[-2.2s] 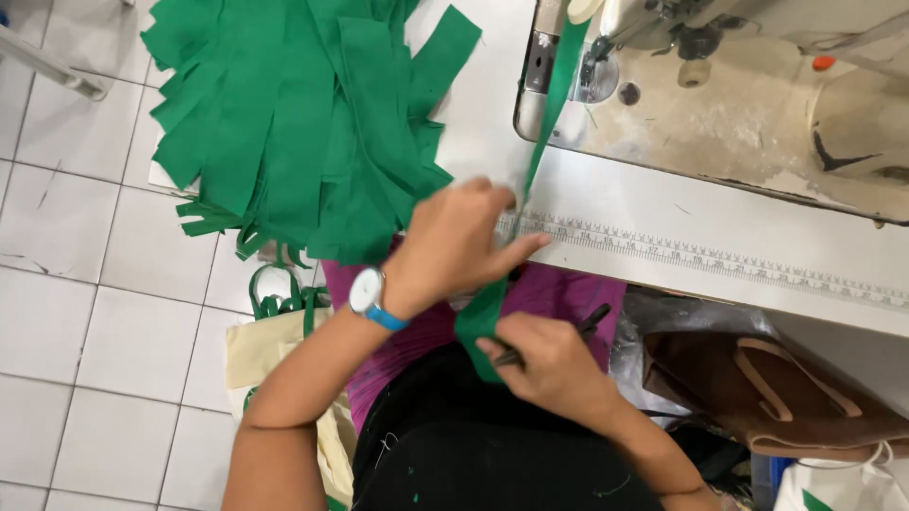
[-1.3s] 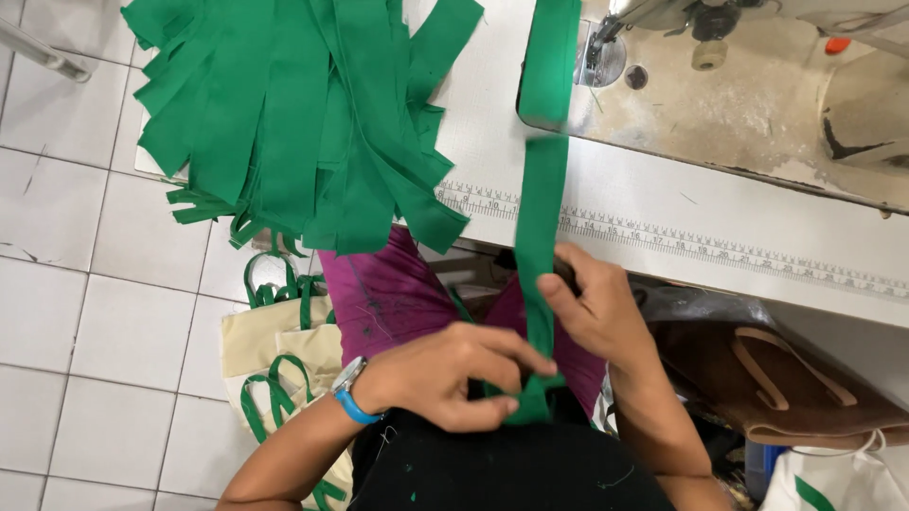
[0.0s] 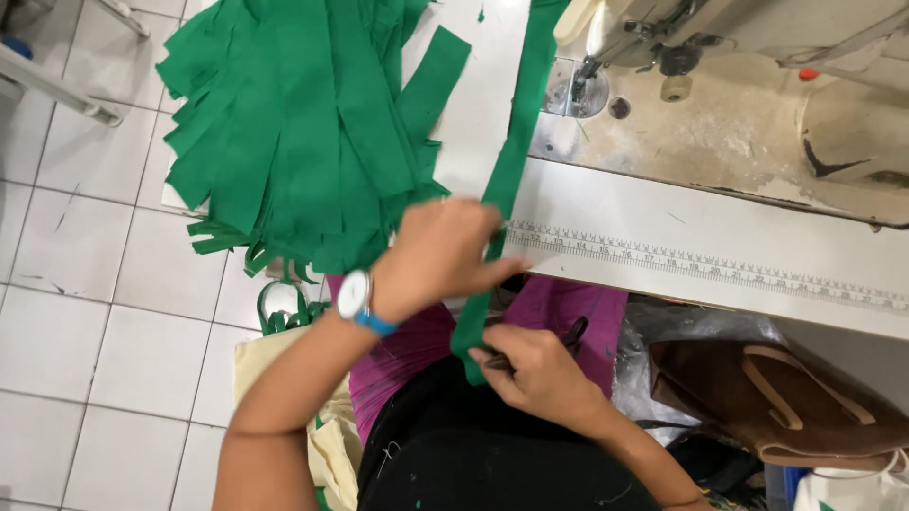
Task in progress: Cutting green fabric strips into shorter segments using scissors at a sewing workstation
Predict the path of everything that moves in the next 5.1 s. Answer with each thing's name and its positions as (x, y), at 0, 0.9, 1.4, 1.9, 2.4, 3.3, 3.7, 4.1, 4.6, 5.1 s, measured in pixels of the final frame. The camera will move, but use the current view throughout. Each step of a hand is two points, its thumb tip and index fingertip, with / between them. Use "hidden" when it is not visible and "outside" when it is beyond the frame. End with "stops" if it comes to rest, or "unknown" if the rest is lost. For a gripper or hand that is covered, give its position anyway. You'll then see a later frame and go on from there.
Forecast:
black thread snips: (537, 349) (539, 284) (587, 316) hidden hidden (537, 237) (553, 261) (525, 302) (573, 262) (558, 256)
long chain of green fabric strips: (511, 163) (516, 205) (535, 165) hidden hidden (532, 86) (551, 119) (540, 119) (548, 82) (539, 82)
left hand: (518, 253)/(480, 239) (496, 377)/(490, 375) (427, 90)/(380, 27) unknown
right hand: (474, 354)/(483, 348) (537, 295)/(528, 300) (493, 320)/(509, 327) unknown

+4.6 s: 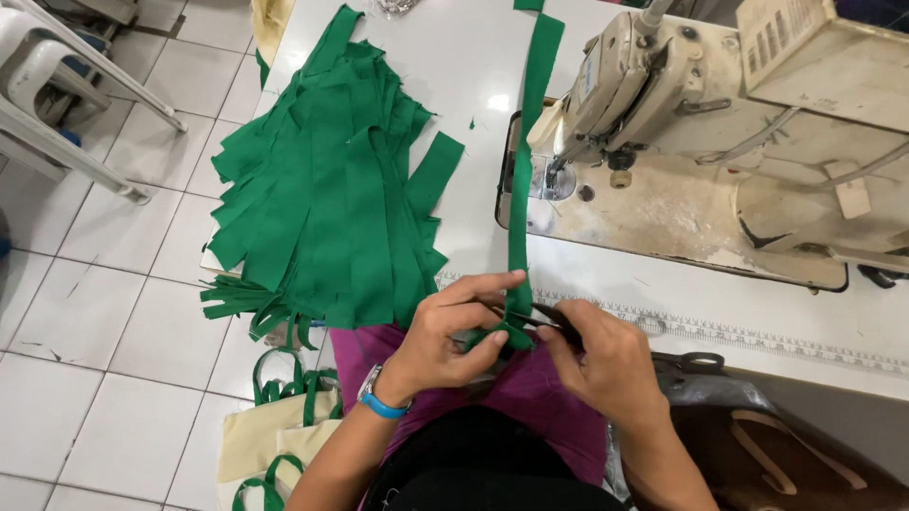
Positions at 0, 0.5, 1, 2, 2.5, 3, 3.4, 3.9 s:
black thread snips: (551, 319) (538, 314) (524, 354) (524, 302) (512, 333) (500, 325) (552, 282) (499, 290)
long chain of green fabric strips: (521, 185) (516, 184) (535, 223) (508, 188) (526, 211) (524, 168) (483, 163) (499, 182)
short green fabric strip: hidden (492, 334) (412, 302) (354, 258) stops
short green fabric strip: hidden hidden hidden (475, 323) (426, 319) (388, 201) stops
left hand: (504, 331)/(496, 333) (514, 337)/(501, 344) (399, 187)/(387, 170) (517, 321)/(496, 321) (441, 241)/(436, 251) (527, 221)/(517, 207) (450, 307)/(456, 292) (479, 291)/(491, 255)
right hand: (546, 330)/(556, 312) (549, 321)/(540, 311) (505, 356)/(526, 364) (528, 308)/(532, 304) (506, 342)/(494, 321) (499, 329)/(494, 300) (543, 292)/(550, 280) (505, 297)/(505, 279)

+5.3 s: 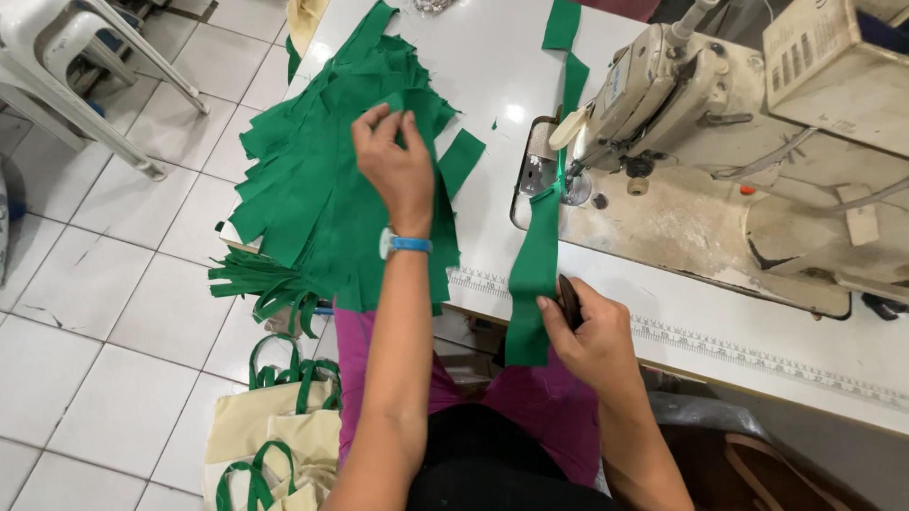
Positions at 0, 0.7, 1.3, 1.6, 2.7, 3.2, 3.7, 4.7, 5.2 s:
black thread snips: (568, 301) (566, 305) (576, 306) (550, 299) (524, 304) (538, 334) (546, 313) (560, 274) (540, 275)
long chain of green fabric strips: (548, 206) (550, 199) (538, 210) (510, 212) (525, 185) (531, 221) (520, 215) (519, 216) (507, 212)
bunch of short green fabric strips: hidden hidden hidden hidden (482, 314) (451, 386) (506, 407) (437, 355) (409, 372)
left hand: (410, 116)/(405, 117) (415, 84)/(383, 38) (522, 262)/(534, 215) (539, 346)/(574, 327) (521, 321)/(512, 316) (495, 336)/(491, 346) (505, 314)/(488, 314) (488, 446)/(491, 436) (475, 458)/(482, 447)
right hand: (551, 299)/(548, 307) (543, 305)/(552, 313) (540, 318)/(524, 298) (526, 342)/(513, 329) (531, 315)/(532, 311) (516, 334)/(518, 324) (550, 349)/(528, 336) (554, 286)/(566, 273) (534, 288)/(553, 272)

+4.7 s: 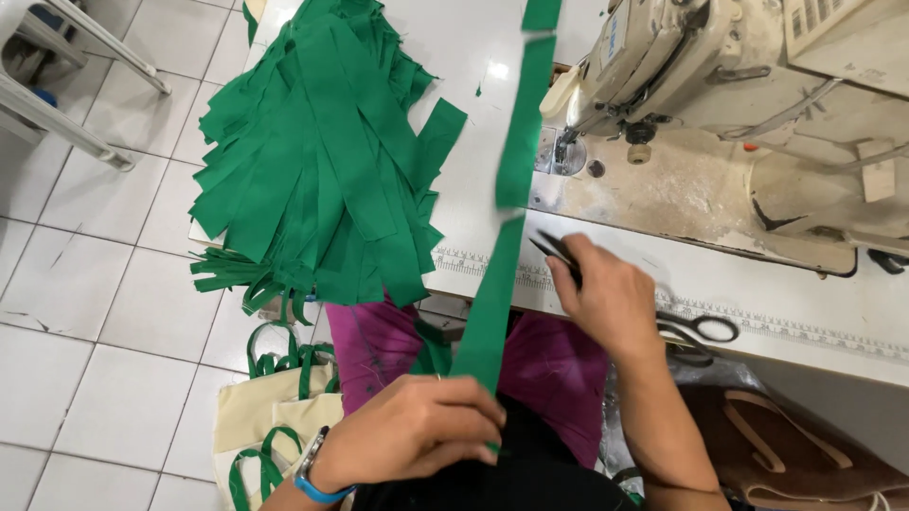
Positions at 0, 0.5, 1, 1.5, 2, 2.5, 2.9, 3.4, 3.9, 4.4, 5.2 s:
black thread snips: (558, 253) (537, 254) (517, 258) (522, 340) (549, 255) (510, 250) (513, 332) (530, 276) (482, 287) (497, 379) (499, 252)
long chain of green fabric strips: (513, 199) (501, 194) (498, 185) (516, 193) (485, 208) (498, 191) (536, 173) (468, 216) (468, 210) (503, 179) (492, 185)
bunch of short green fabric strips: (433, 355) (406, 375) (422, 406) (479, 358) (402, 385) (414, 405) (486, 352) (407, 465) (401, 502) (474, 398) (419, 433)
left hand: (494, 449)/(496, 437) (480, 462)/(488, 449) (460, 387)/(465, 376) (507, 350)/(506, 339) (447, 510)/(454, 496) (448, 358)/(458, 337) (499, 315)/(518, 308) outside (395, 469)/(434, 474) (478, 368)/(489, 363) (419, 410)/(425, 401)
right hand: (552, 266)/(565, 251) (531, 269)/(551, 250) (516, 263)/(521, 250) (529, 340)/(536, 326) (538, 266)/(565, 249) (509, 256)/(519, 245) (516, 334)/(518, 326) (520, 285)/(542, 268) (489, 295)/(492, 281) (514, 377)/(510, 360) (503, 258)/(508, 253)

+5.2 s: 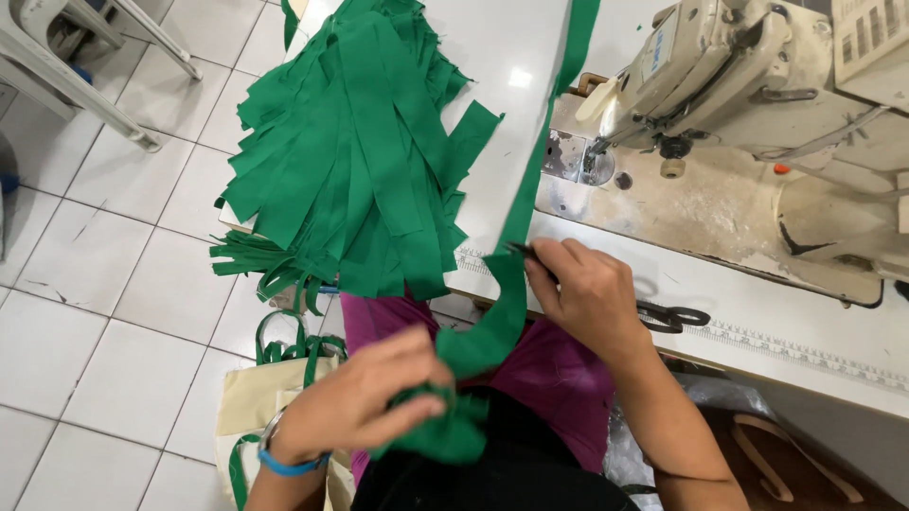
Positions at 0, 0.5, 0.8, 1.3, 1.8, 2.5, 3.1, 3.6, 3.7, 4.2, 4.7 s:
black thread snips: (527, 253) (542, 358) (560, 271) (535, 260) (529, 362) (508, 300) (513, 296) (499, 361) (523, 367) (546, 315) (570, 276)
long chain of green fabric strips: (528, 185) (548, 187) (533, 211) (531, 196) (534, 180) (524, 179) (531, 158) (546, 180) (541, 193) (540, 187) (534, 187)
bunch of short green fabric strips: (440, 426) (506, 417) (480, 464) (448, 456) (488, 385) (415, 402) (426, 178) (403, 162) stops
left hand: (444, 403)/(448, 395) (500, 409)/(504, 398) (449, 502)/(458, 494) (446, 458)/(454, 444) (483, 370)/(501, 365) (396, 395)/(431, 363) (468, 132)/(460, 104) (529, 325)/(533, 319) (515, 318)/(524, 307) (510, 327)/(504, 267) (488, 392)/(504, 394)
right hand: (530, 258)/(536, 254) (556, 359)/(553, 338) (546, 283)/(577, 269) (535, 266)/(543, 260) (535, 365)/(540, 350) (508, 309)/(521, 300) (518, 304)/(528, 301) (513, 369)/(515, 357) (539, 373)/(513, 352) (536, 321)/(539, 308) (567, 286)/(568, 269)

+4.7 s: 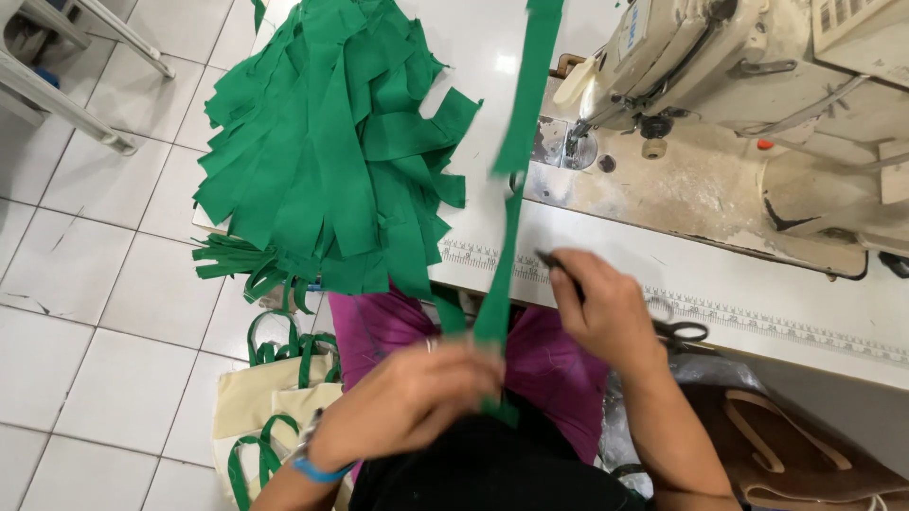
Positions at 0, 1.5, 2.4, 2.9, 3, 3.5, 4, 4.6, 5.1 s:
black thread snips: (557, 265) (542, 343) (555, 311) (509, 255) (517, 264) (535, 285) (554, 265) (578, 239) (597, 251)
long chain of green fabric strips: (513, 177) (503, 191) (488, 200) (490, 185) (497, 185) (525, 186) (532, 185) (534, 165) (516, 184)
left hand: (475, 389)/(492, 390) (466, 412)/(473, 409) (456, 426)/(464, 422) (449, 392)/(471, 394) (441, 367)/(459, 368) (433, 332)/(444, 334) (500, 319)/(505, 318) (491, 301)/(503, 310) (465, 373)/(471, 380)
right hand: (553, 276)/(554, 259) (553, 349)/(537, 340) (551, 317)/(543, 310) (507, 259)/(508, 245) (514, 266)/(512, 251) (521, 282)/(524, 274) (538, 359)/(529, 343) (566, 240)/(558, 226) (596, 264)/(578, 253)

